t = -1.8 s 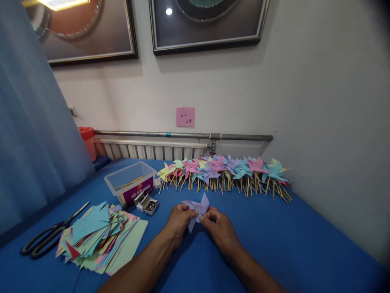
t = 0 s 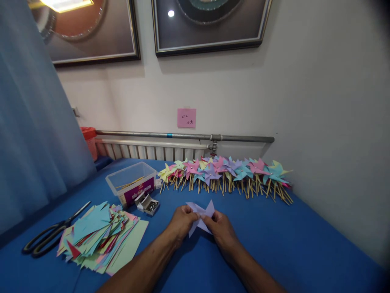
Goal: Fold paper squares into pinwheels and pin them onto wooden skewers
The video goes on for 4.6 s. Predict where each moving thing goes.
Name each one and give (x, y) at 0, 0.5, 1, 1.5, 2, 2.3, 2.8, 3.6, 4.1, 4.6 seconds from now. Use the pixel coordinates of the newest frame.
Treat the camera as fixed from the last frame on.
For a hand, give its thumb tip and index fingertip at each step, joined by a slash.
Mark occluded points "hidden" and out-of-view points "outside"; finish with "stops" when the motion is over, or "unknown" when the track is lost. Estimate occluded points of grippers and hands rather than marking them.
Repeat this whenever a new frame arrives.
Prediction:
left hand: (202, 215)/(202, 215) (204, 217)/(201, 216) (201, 218)/(201, 217) (203, 217)/(201, 217) (197, 206)/(193, 213) (149, 193)/(149, 197) (152, 206)/(151, 207) (150, 205)/(150, 207) (151, 203)/(151, 206) (152, 200)/(152, 204)

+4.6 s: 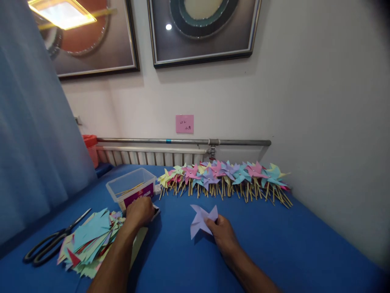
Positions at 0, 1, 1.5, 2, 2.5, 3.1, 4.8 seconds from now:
small metal pin: hidden hidden hidden hidden (188, 214) (197, 219) hidden
left hand: (152, 206)/(151, 210) (174, 224)/(178, 226) (177, 222)/(178, 224) (176, 216)/(178, 220) (186, 213)/(188, 216) (195, 218)/(197, 221) (195, 218)/(196, 224)

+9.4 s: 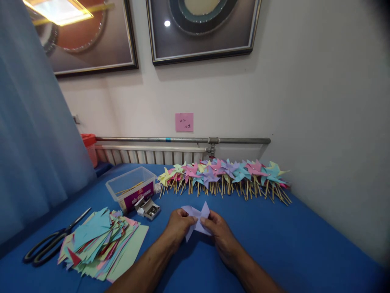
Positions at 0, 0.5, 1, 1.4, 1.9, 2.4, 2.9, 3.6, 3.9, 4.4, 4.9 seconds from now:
purple paper pinwheel: (199, 220) (199, 221) (200, 220) (200, 221) (198, 222) (198, 221) (206, 216) stops
wooden skewer: hidden hidden hidden hidden hidden hidden (182, 202) (193, 220) (193, 220) hidden hidden
right hand: (200, 216)/(196, 213) (199, 217)/(197, 214) (200, 216)/(198, 214) (199, 218)/(199, 215) (199, 219)/(200, 217) (200, 218)/(200, 217) (205, 212)/(207, 210) (203, 213)/(205, 212) stops

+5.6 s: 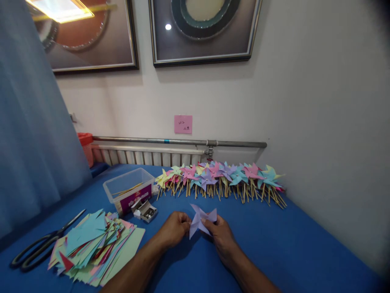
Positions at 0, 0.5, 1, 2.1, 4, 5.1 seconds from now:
purple paper pinwheel: (202, 220) (202, 220) (203, 220) (204, 219) (209, 212) (204, 202)
wooden skewer: hidden hidden hidden hidden (197, 225) (194, 214)
right hand: (200, 216)/(201, 215) (201, 216)/(201, 215) (202, 215)/(202, 215) (202, 215)/(202, 215) (210, 208)/(210, 207) (220, 200)/(219, 198)

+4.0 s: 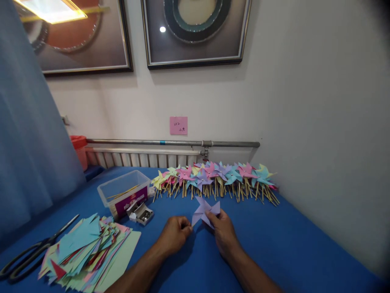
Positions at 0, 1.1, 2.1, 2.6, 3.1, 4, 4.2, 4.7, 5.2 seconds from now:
purple paper pinwheel: (205, 212) (200, 202) (200, 200) (203, 205) (202, 201) (198, 197) (197, 197) (196, 193) (191, 192)
small metal pin: hidden (200, 202) (200, 200) (203, 205) (202, 201) (198, 197) (197, 197) (196, 193) (191, 192)
wooden skewer: (193, 225) (191, 215) (192, 215) (193, 219) (193, 216) (190, 213) (190, 212) (191, 211) (188, 211)
left hand: (191, 226)/(189, 231) (189, 221)/(186, 224) (191, 224)/(189, 225) (190, 225)/(188, 227) (191, 223)/(189, 225) (190, 221)/(187, 223) (190, 221)/(186, 223) (193, 220)/(189, 223) (190, 216)/(186, 220)
right hand: (205, 208)/(206, 207) (215, 200)/(214, 198) (199, 212)/(202, 218) (216, 199)/(216, 208) (199, 212)/(200, 217) (204, 206)/(204, 217) (212, 201)/(210, 211) (210, 203)/(210, 213) (206, 207)/(207, 218)

